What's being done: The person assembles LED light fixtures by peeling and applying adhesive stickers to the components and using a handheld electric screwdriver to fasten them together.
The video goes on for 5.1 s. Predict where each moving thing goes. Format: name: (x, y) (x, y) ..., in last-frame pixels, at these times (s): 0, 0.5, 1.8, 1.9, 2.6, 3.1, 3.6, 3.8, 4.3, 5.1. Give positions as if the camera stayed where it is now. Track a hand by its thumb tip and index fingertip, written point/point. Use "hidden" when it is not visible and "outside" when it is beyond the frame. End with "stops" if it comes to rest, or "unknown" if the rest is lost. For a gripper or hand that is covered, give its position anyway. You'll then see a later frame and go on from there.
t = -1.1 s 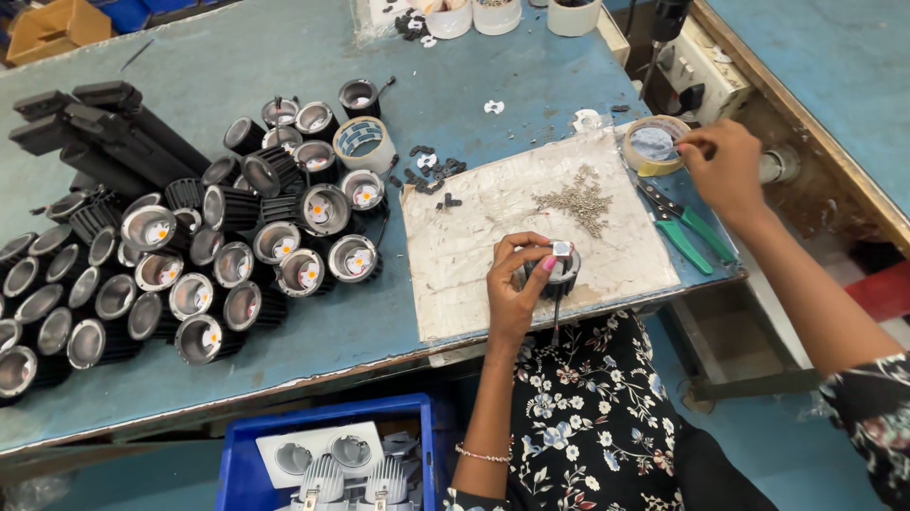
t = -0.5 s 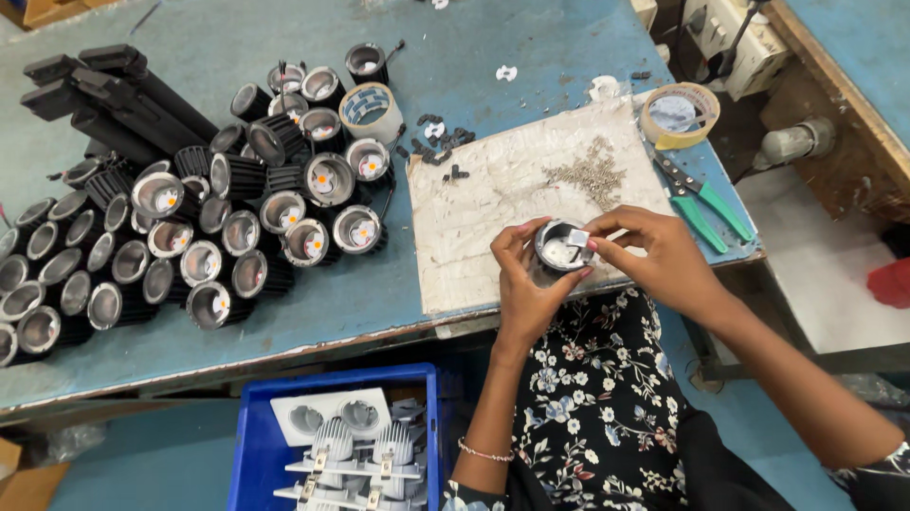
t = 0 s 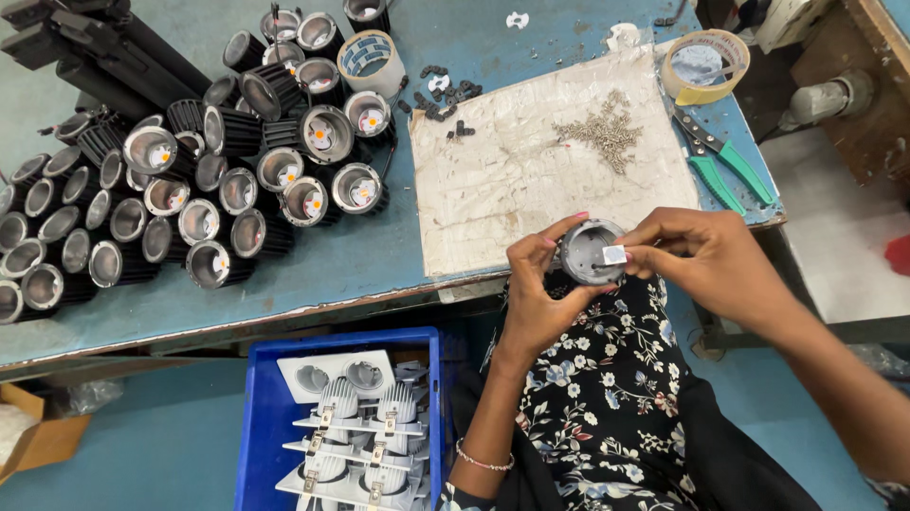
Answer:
round black LED housing with silver rim and wired chip: (593, 253) (590, 252) (576, 239) (578, 241) (581, 242) (583, 242) (617, 292) (616, 307) (611, 303) (567, 253)
left hand: (612, 283)/(551, 244) (606, 280)/(550, 250) (587, 274)/(572, 237) (588, 276)/(573, 238) (593, 279)/(581, 237) (593, 281)/(579, 240) (613, 331)/(613, 285) (615, 346)/(612, 298) (602, 339)/(606, 293) (572, 287)/(561, 248)
right hand: (632, 256)/(623, 249) (612, 253)/(603, 241) (594, 244)/(598, 240) (595, 244)/(597, 241) (603, 253)/(593, 243) (632, 226)/(616, 213) (625, 310)/(617, 285) (640, 317)/(631, 289) (619, 316)/(613, 275) (614, 274)/(580, 254)

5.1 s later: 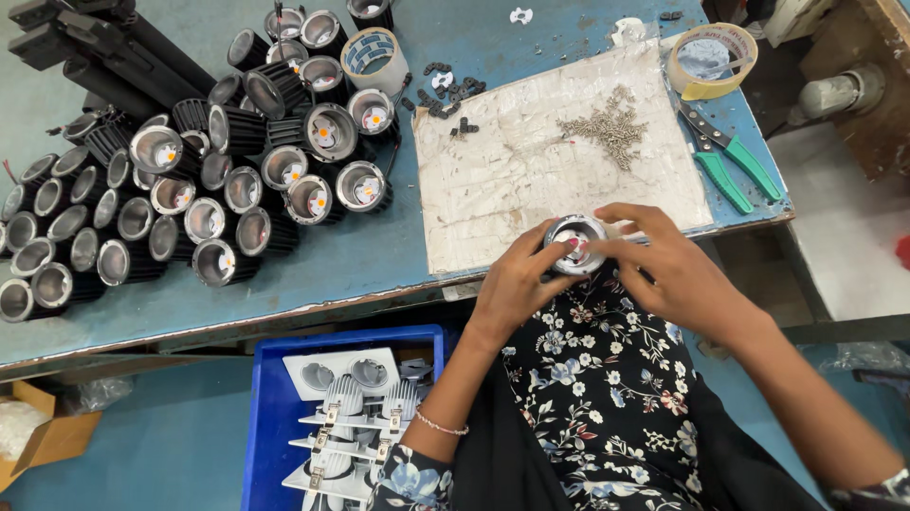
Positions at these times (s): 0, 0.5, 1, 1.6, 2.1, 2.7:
right hand: (624, 267)/(590, 247) (609, 256)/(588, 246) (612, 250)/(587, 243) (609, 248)/(584, 234) stops

